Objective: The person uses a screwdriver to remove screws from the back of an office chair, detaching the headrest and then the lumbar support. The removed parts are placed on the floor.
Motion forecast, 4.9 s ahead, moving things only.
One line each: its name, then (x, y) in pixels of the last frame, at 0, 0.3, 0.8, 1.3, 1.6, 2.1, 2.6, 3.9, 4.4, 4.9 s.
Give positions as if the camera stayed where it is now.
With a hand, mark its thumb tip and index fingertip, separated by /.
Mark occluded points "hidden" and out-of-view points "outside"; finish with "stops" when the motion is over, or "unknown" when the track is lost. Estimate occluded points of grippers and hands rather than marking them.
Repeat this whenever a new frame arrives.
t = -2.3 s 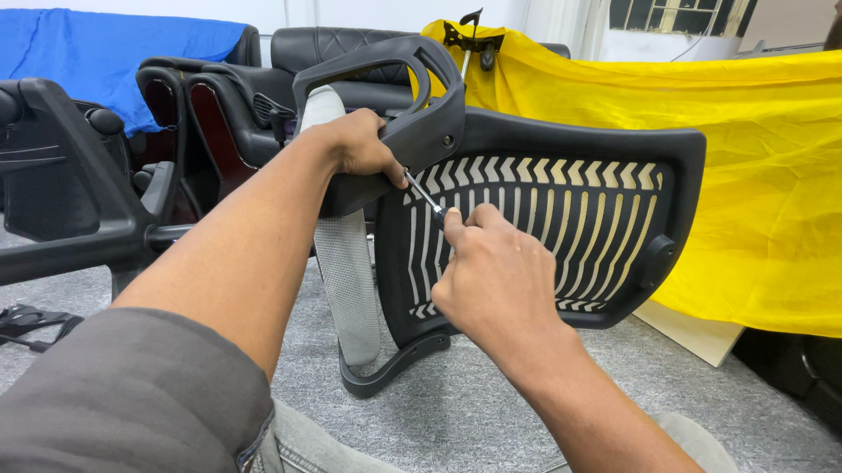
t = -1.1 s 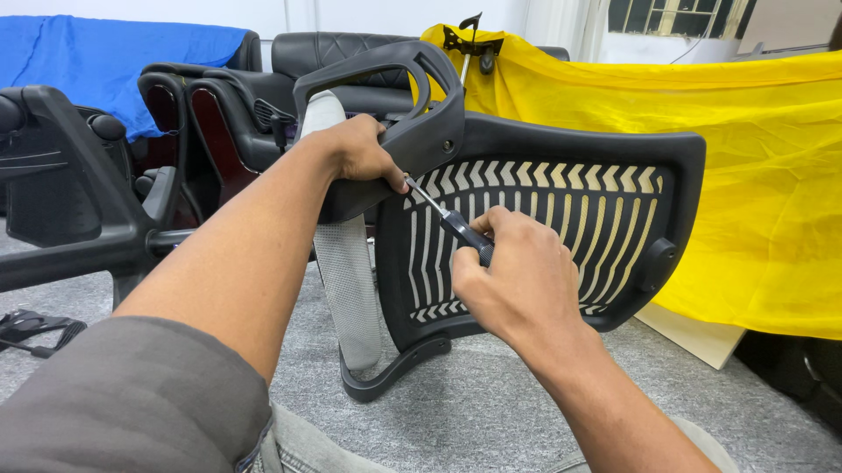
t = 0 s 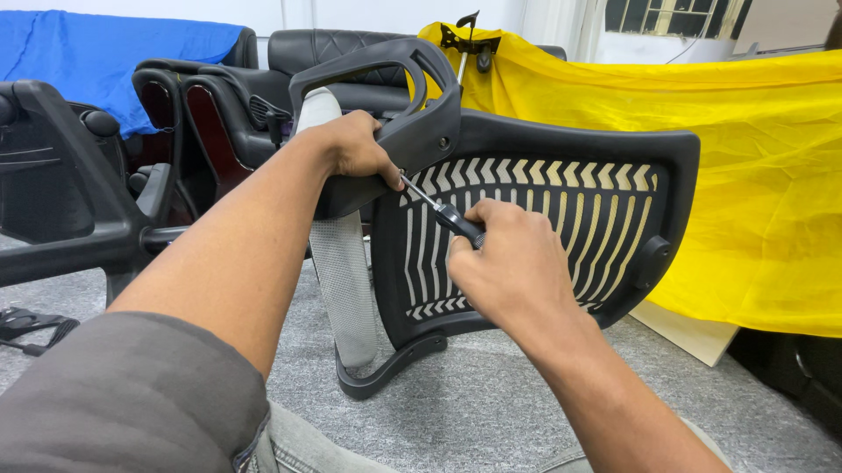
right hand: (471, 242)/(470, 231) (482, 258)/(471, 229) (466, 252)/(461, 255) (470, 240)/(460, 252) (467, 237)/(459, 253) (448, 236)/(443, 254) (455, 234)/(444, 255) (476, 254)/(461, 252) (458, 260)/(464, 226) (472, 228)/(460, 232)

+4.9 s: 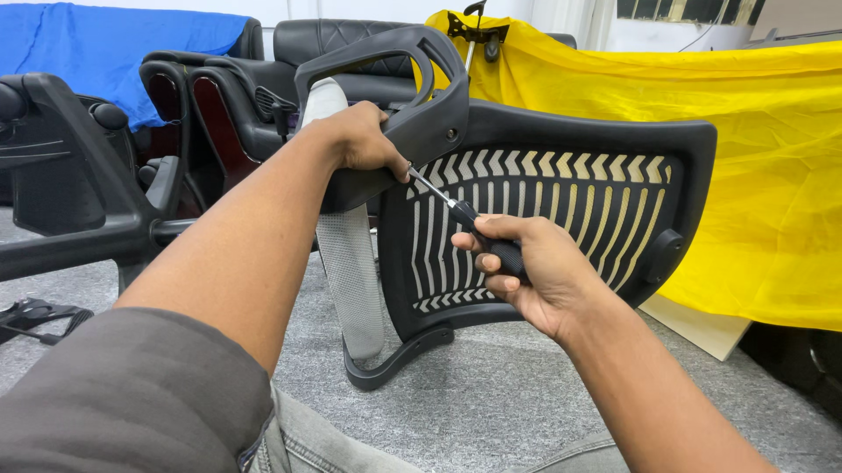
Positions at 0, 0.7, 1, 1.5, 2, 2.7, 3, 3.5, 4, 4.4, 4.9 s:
right hand: (483, 219)/(470, 224) (483, 237)/(462, 213) (470, 236)/(458, 236) (459, 263)/(447, 231) (475, 232)/(463, 224) (485, 220)/(464, 218) (479, 225)/(459, 218) (475, 227)/(464, 217) (472, 246)/(472, 212) (467, 251)/(451, 228) (501, 253)/(465, 202)

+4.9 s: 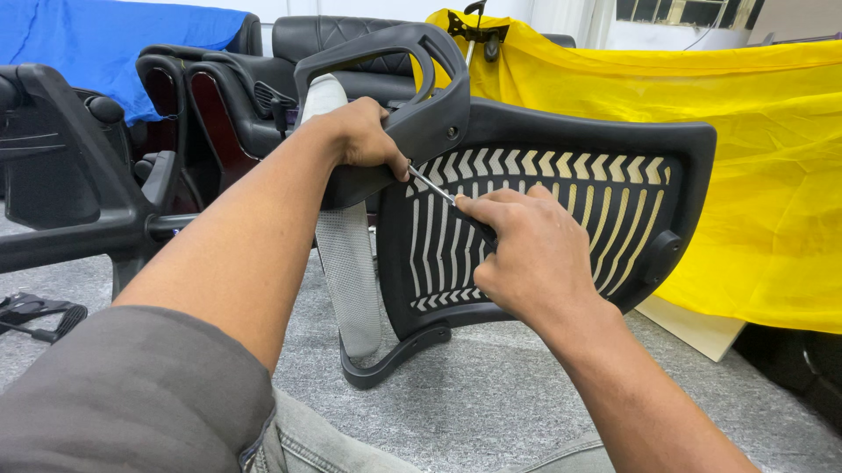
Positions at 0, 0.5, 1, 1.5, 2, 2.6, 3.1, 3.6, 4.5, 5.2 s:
black-handled screwdriver: (463, 212) (459, 222) (462, 220) (490, 210) (506, 196) (495, 194) (498, 194) (492, 188) stops
left hand: (402, 179)/(381, 130) (402, 177)/(384, 136) (403, 176)/(381, 128) (402, 177)/(382, 135) (442, 151)/(444, 74) (452, 158)/(431, 94) stops
right hand: (499, 254)/(464, 202) (468, 258)/(466, 233) (476, 239)/(481, 230) (505, 248)/(509, 219) (519, 203)/(513, 214) (504, 205)/(499, 216) (509, 204)/(507, 221) (504, 188)/(495, 201) (503, 210)/(489, 209) (507, 225)/(502, 229)

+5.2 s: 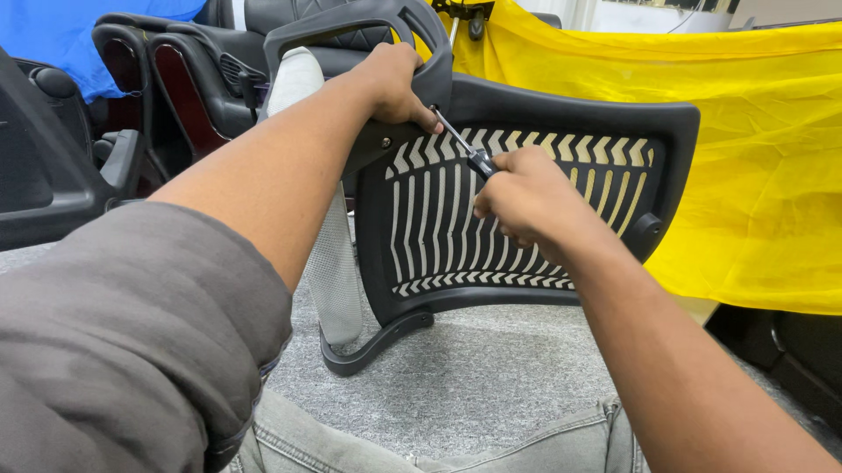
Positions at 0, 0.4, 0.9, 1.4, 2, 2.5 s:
black-handled screwdriver: (480, 163) (487, 152) (487, 151) (481, 147) (471, 151) (489, 141)
right hand: (493, 204)/(488, 208) (500, 178)/(486, 173) (497, 153)/(489, 160) (500, 152)/(490, 148) (484, 178)/(482, 164) (504, 131)/(496, 139)

